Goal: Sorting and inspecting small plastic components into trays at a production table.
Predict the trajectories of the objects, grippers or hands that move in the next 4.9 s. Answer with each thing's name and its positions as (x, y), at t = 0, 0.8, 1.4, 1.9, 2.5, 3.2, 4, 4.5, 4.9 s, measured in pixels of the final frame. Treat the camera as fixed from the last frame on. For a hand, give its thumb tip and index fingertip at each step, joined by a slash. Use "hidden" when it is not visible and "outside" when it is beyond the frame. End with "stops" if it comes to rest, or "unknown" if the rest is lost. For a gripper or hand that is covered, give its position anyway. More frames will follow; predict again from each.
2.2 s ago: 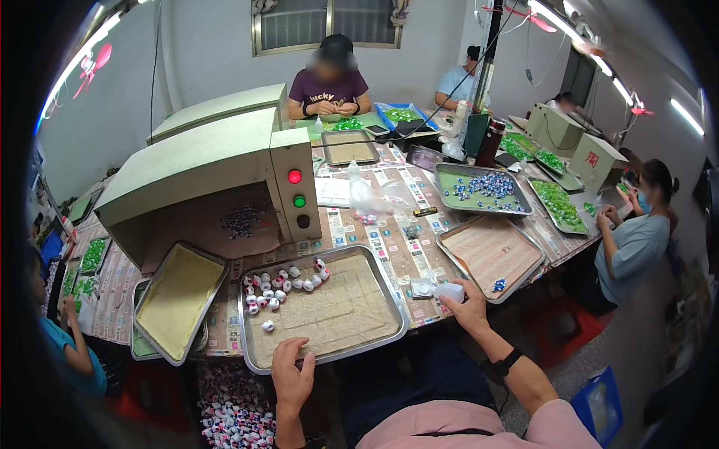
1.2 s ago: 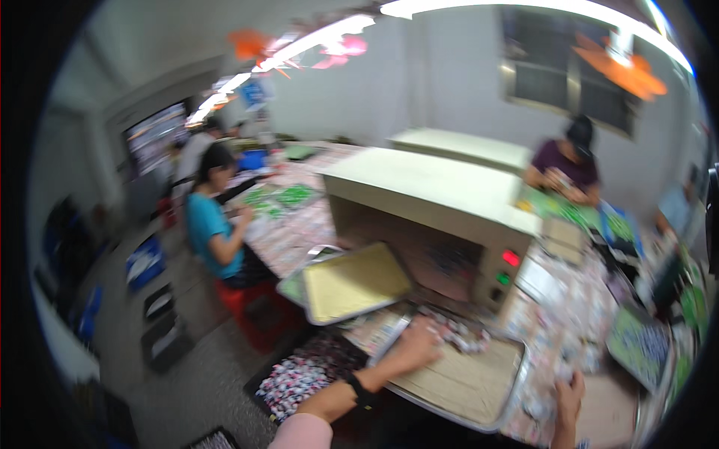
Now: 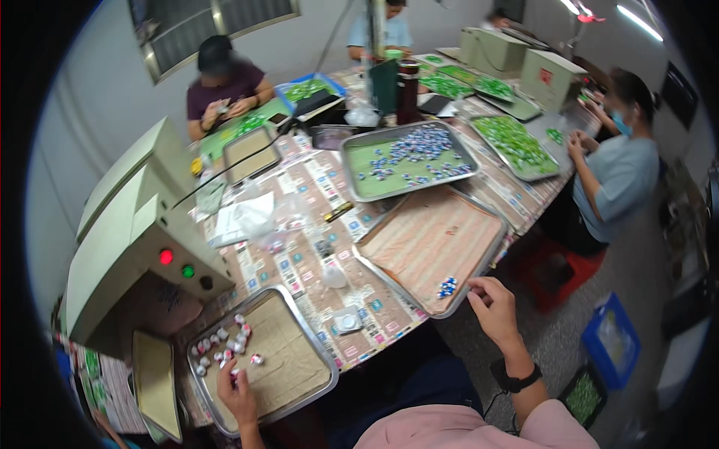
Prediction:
white and pink toy head: hidden (287, 373) (322, 376) (337, 374) (341, 373) (349, 367) (350, 371) (305, 379) (303, 370)
white and pink toy head: hidden (290, 386) (320, 387) hidden hidden hidden hidden (291, 385) (285, 380)
white and pink toy head: hidden (291, 398) (318, 402) (332, 401) hidden hidden hidden hidden (289, 402)
small blue toy body: hidden (454, 285) (441, 286) (398, 325) (370, 316) (358, 357) (358, 368) (313, 378) (311, 373)
left hand: (241, 371)/(235, 363) (274, 373)/(285, 362) (310, 376)/(321, 361) (331, 377)/(340, 361) (335, 379)/(343, 362) (346, 373)/(350, 357) (353, 376)/(356, 361) (309, 382)/(305, 371) (285, 380)/(283, 359)
right hand: (474, 294)/(473, 282) (457, 287)/(455, 279) (443, 289)/(438, 283) (400, 328)/(395, 320) (373, 318)/(368, 313) (365, 360)/(360, 349) (363, 372)/(357, 364) (456, 284)/(452, 272) (438, 286)/(434, 278)

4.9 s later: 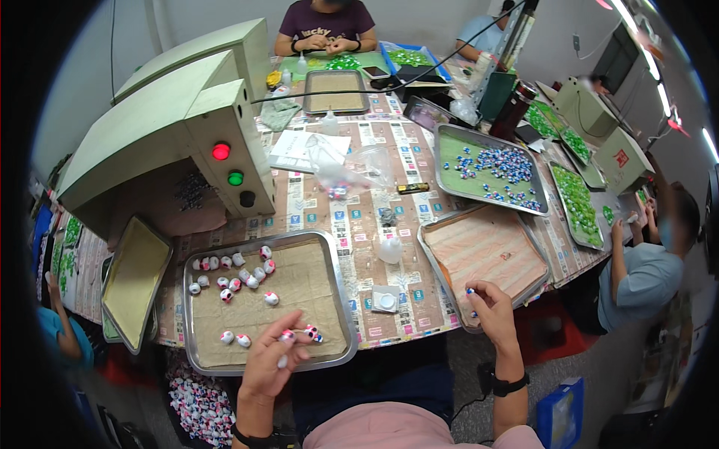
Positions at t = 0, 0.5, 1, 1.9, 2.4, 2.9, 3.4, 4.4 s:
white and pink toy head: (286, 336) (351, 346) (358, 350) (369, 346) (366, 349) (298, 322) (301, 314) (301, 314)
white and pink toy head: (282, 360) (329, 374) (331, 379) hidden hidden hidden (303, 347) (333, 349)
small blue toy body: (471, 292) (407, 310) (390, 302) (381, 345) (375, 349) (306, 321) stops
small blue toy body: (487, 308) (487, 308) (487, 308) (487, 308) (487, 308) (488, 306) (457, 307) (392, 300)
left hand: (288, 336)/(292, 312) (339, 347)/(357, 330) (346, 351)/(362, 336) (364, 353)/(367, 338) (362, 356)/(364, 340) (299, 326)/(299, 311) (296, 333)/(304, 317) (336, 352)/(344, 336)
right hand: (470, 296)/(469, 287) (412, 313)/(409, 304) (395, 305)/(397, 300) (386, 352)/(387, 341) (381, 354)/(380, 344) (494, 315)/(496, 304) (455, 309)/(453, 300) (397, 301)/(397, 296)

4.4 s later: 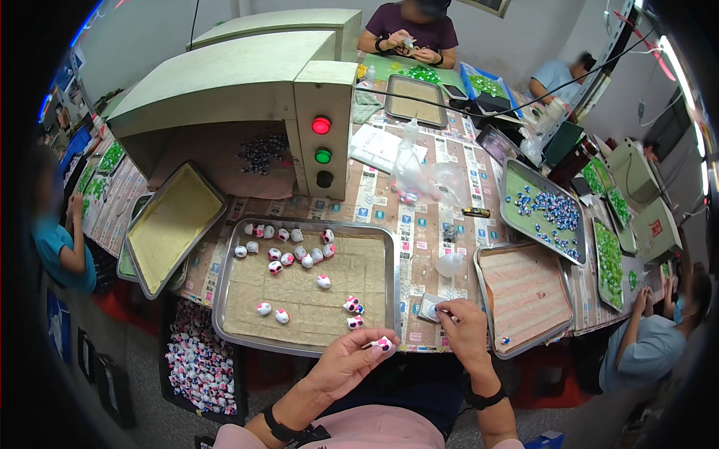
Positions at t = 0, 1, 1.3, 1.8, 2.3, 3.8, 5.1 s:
white and pink toy head: (383, 343) (406, 350) (403, 354) (341, 320) (342, 314) stops
white and pink toy head: (324, 282) (324, 282) (324, 282) (324, 282) (322, 284) (395, 345) (399, 352)
small blue toy body: (438, 310) (415, 350) (411, 355) (347, 319) (350, 314) stops
small blue toy body: (506, 340) (506, 340) (506, 340) (506, 340) (504, 340) (436, 308) (408, 353)
left hand: (380, 347)/(390, 333) (400, 352)/(407, 340) (397, 356)/(404, 344) (340, 325)/(338, 314) (321, 295)/(325, 283) (391, 351)/(400, 335) (396, 355)/(402, 342)
right hand: (441, 312)/(442, 307) (417, 356)/(418, 343) (413, 359)/(413, 347) (459, 349)/(459, 339) (514, 344)/(517, 336) (440, 312)/(441, 306) (410, 358)/(409, 347)

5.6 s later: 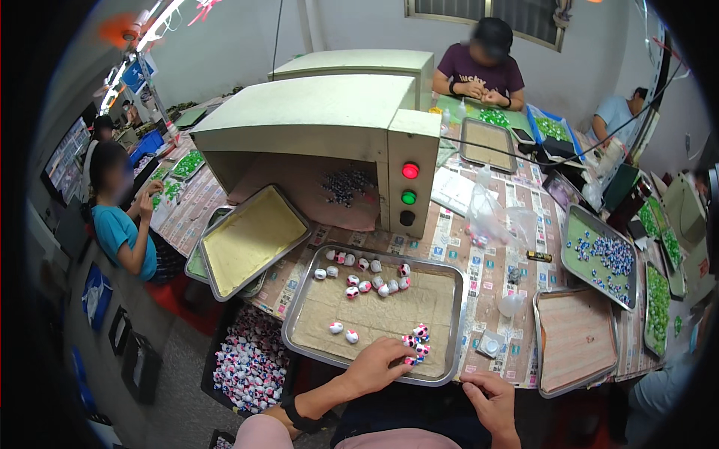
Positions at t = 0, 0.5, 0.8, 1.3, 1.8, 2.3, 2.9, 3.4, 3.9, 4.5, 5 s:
left hand: (410, 366)/(412, 354) (342, 247)/(340, 234) (314, 248)/(315, 239) (204, 275)/(208, 260) (256, 431)/(258, 419) (210, 443)/(210, 440) (277, 348)/(294, 344) (349, 211)/(356, 207) (370, 205)/(377, 202) (386, 207)/(380, 207) (387, 202)/(385, 201)
right hand: (465, 387)/(465, 378) (476, 393)/(475, 385) (499, 397)/(497, 391) (527, 416)/(524, 412) outside/(501, 445) (525, 435)/(520, 429) (538, 435)/(535, 426) outside/(529, 438) (523, 429)/(523, 417) (510, 420)/(511, 409) (499, 424)/(499, 414)

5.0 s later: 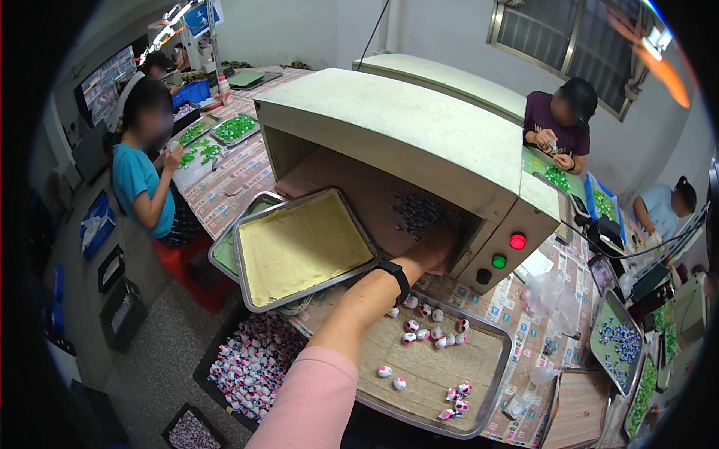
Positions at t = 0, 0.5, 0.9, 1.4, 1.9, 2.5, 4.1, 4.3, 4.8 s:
tiny pink plastic pieces: hidden hidden hidden (424, 233) (435, 279) (415, 308) (348, 359) (342, 356) (297, 324)
left hand: (450, 239)/(446, 237) (435, 227)/(440, 223) (415, 209)/(419, 207) (421, 227)/(432, 215) (432, 277)/(448, 260) (416, 299)/(427, 289) (341, 347)/(355, 345) (336, 349)/(347, 342) (286, 316)/(301, 309)

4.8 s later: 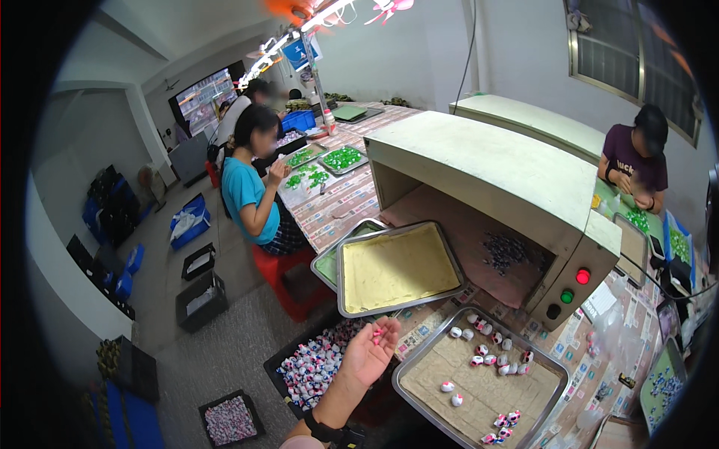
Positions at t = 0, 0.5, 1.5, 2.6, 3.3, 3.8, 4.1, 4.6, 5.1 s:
tiny pink plastic pieces: (377, 332) (352, 290) (344, 263) (343, 265) (342, 264) (351, 279) (365, 312) hidden hidden
left hand: (369, 324)/(384, 320) (330, 284)/(351, 268) (321, 261)/(338, 250) (317, 265)/(339, 252) (333, 255)/(337, 248) (347, 270)/(349, 259) (364, 310)/(369, 293) (265, 256)/(271, 242) (130, 58)/(138, 46)

